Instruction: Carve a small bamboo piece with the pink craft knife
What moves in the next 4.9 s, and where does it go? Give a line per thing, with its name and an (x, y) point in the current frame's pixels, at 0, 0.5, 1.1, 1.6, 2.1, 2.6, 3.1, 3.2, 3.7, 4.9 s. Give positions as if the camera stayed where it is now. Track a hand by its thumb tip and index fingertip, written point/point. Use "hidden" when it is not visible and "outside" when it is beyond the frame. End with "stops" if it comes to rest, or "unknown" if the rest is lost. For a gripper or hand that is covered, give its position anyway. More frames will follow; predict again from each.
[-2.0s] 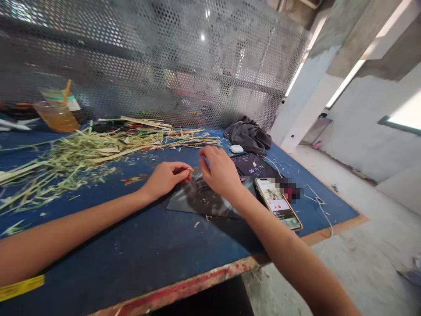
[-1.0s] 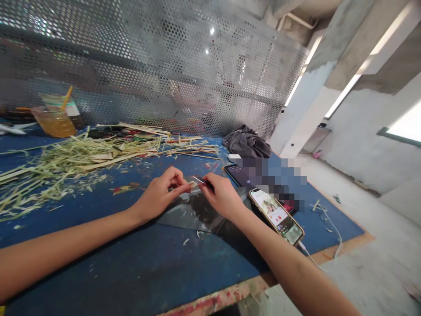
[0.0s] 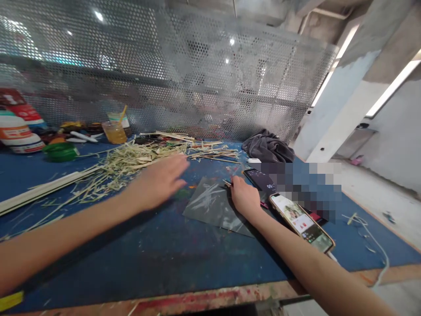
pink craft knife: (228, 183) (229, 186) (228, 186) (228, 204) (226, 200) (232, 211) (230, 215) stops
small bamboo piece: hidden hidden hidden (212, 213) (212, 221) (210, 226) stops
left hand: (188, 188)/(191, 172) (157, 154)/(154, 156) (152, 148)/(147, 150) (206, 193)/(205, 198) (216, 219)/(214, 220) (211, 219)/(210, 222) (211, 230)/(212, 224) stops
right hand: (233, 185)/(233, 185) (231, 187)/(233, 188) (232, 187)/(232, 188) (217, 205)/(228, 215) (226, 203)/(225, 204) (220, 219)/(221, 225) (228, 219)/(220, 223) (230, 218)/(222, 225) (233, 226)/(222, 223) (234, 224)/(224, 220)

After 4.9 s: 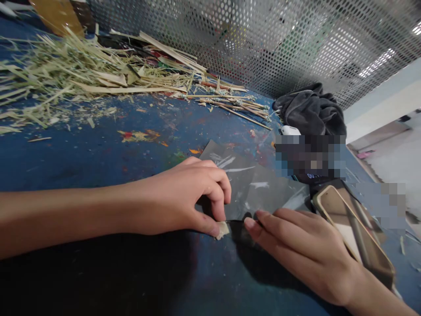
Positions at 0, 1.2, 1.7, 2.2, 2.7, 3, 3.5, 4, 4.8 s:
pink craft knife: (255, 221) (255, 227) (253, 228) (253, 222) (256, 227) (260, 214) (255, 215) (251, 223) (250, 217)
small bamboo piece: (222, 230) (222, 230) (221, 230) (223, 230) (223, 228) (227, 220) stops
left hand: (222, 233)/(219, 228) (218, 231)/(218, 228) (221, 233)/(220, 230) (220, 233)/(219, 228) (222, 230)/(218, 227) (230, 214)/(226, 218) (219, 211)/(220, 218) (219, 212)/(217, 216) (218, 211)/(216, 217)
right hand: (264, 240)/(245, 227) (258, 237)/(251, 238) (253, 239)/(245, 240) (255, 234)/(245, 229) (263, 237)/(249, 239) (262, 228)/(251, 225) (257, 230)/(245, 224) (253, 231)/(246, 236) (254, 228)/(238, 222)

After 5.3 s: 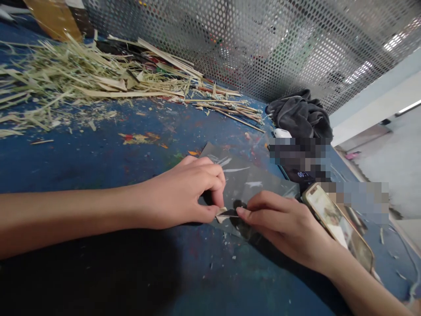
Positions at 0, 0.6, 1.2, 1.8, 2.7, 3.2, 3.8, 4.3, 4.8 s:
pink craft knife: (245, 213) (239, 213) (238, 215) (236, 212) (239, 215) (277, 194) (241, 198) (261, 178) (255, 178)
small bamboo piece: (222, 214) (219, 209) (221, 209) (221, 209) (223, 213) (230, 199) (231, 202) hidden hidden
gray sandpaper sheet: (243, 191) (243, 191) (243, 191) (243, 191) (243, 191) (243, 191) (245, 189) (234, 193) (234, 193)
left hand: (216, 207)/(215, 213) (214, 203)/(213, 207) (216, 204)/(213, 207) (217, 203)/(213, 209) (217, 208)/(216, 213) (224, 195)/(224, 198) (229, 201)/(228, 201) outside/(318, 304) (141, 98)/(146, 101)
right hand: (248, 219)/(235, 219) (245, 221)/(233, 222) (241, 222)/(235, 226) (242, 218)/(229, 216) (241, 223)/(240, 235) (273, 199)/(267, 187) (240, 201)/(237, 199) (264, 182)/(261, 179) (263, 182)/(260, 180)

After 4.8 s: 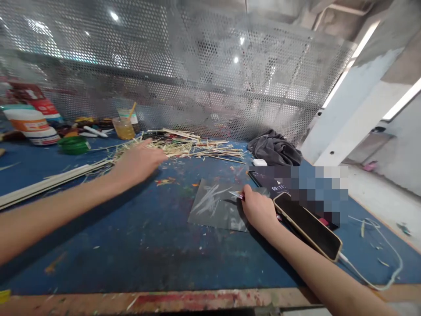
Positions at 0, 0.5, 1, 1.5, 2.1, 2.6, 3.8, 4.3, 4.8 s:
pink craft knife: (240, 196) (240, 197) (239, 196) (231, 214) (231, 213) (232, 210) (236, 211) (236, 210) (235, 206)
left hand: (171, 163)/(171, 162) (178, 169)/(175, 166) (160, 134)/(153, 143) unknown
right hand: (246, 197)/(245, 197) (244, 198)/(244, 198) (245, 197)/(244, 196) (234, 211)/(230, 210) (227, 209)/(235, 222) (233, 210)/(233, 213) (234, 211)/(237, 218) (233, 212)/(234, 217) (235, 208)/(236, 213)

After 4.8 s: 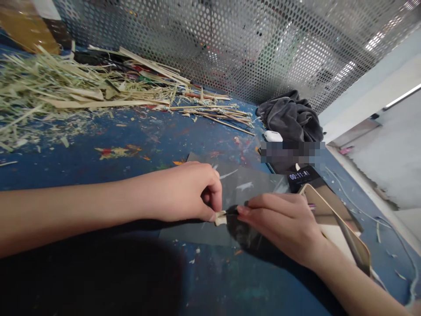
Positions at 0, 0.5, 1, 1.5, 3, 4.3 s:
pink craft knife: (245, 211) (242, 217) (240, 212) (258, 191) (243, 199) (244, 199)
right hand: (246, 216)/(245, 221) (243, 218)/(245, 225) (239, 218)/(241, 226) (255, 200)/(249, 199) (228, 231)/(225, 229) (254, 197)/(260, 204)

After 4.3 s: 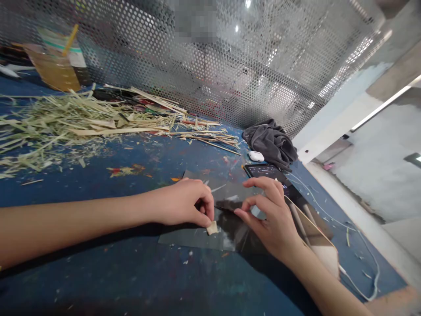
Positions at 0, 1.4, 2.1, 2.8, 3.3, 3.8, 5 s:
small bamboo piece: (212, 228) (234, 198) (232, 202) (234, 206) (233, 205) (227, 200) (228, 210)
gray sandpaper sheet: (217, 212) (217, 212) (217, 212) (217, 212) (210, 215) (206, 215) (210, 212)
left hand: (210, 226)/(209, 226) (152, 174)/(156, 161) unknown
right hand: (237, 205)/(242, 211) (239, 193)/(238, 202) (237, 197)/(239, 206) (241, 203)/(239, 207) (239, 201)/(239, 208) (232, 203)/(234, 209) (232, 208)/(232, 214)

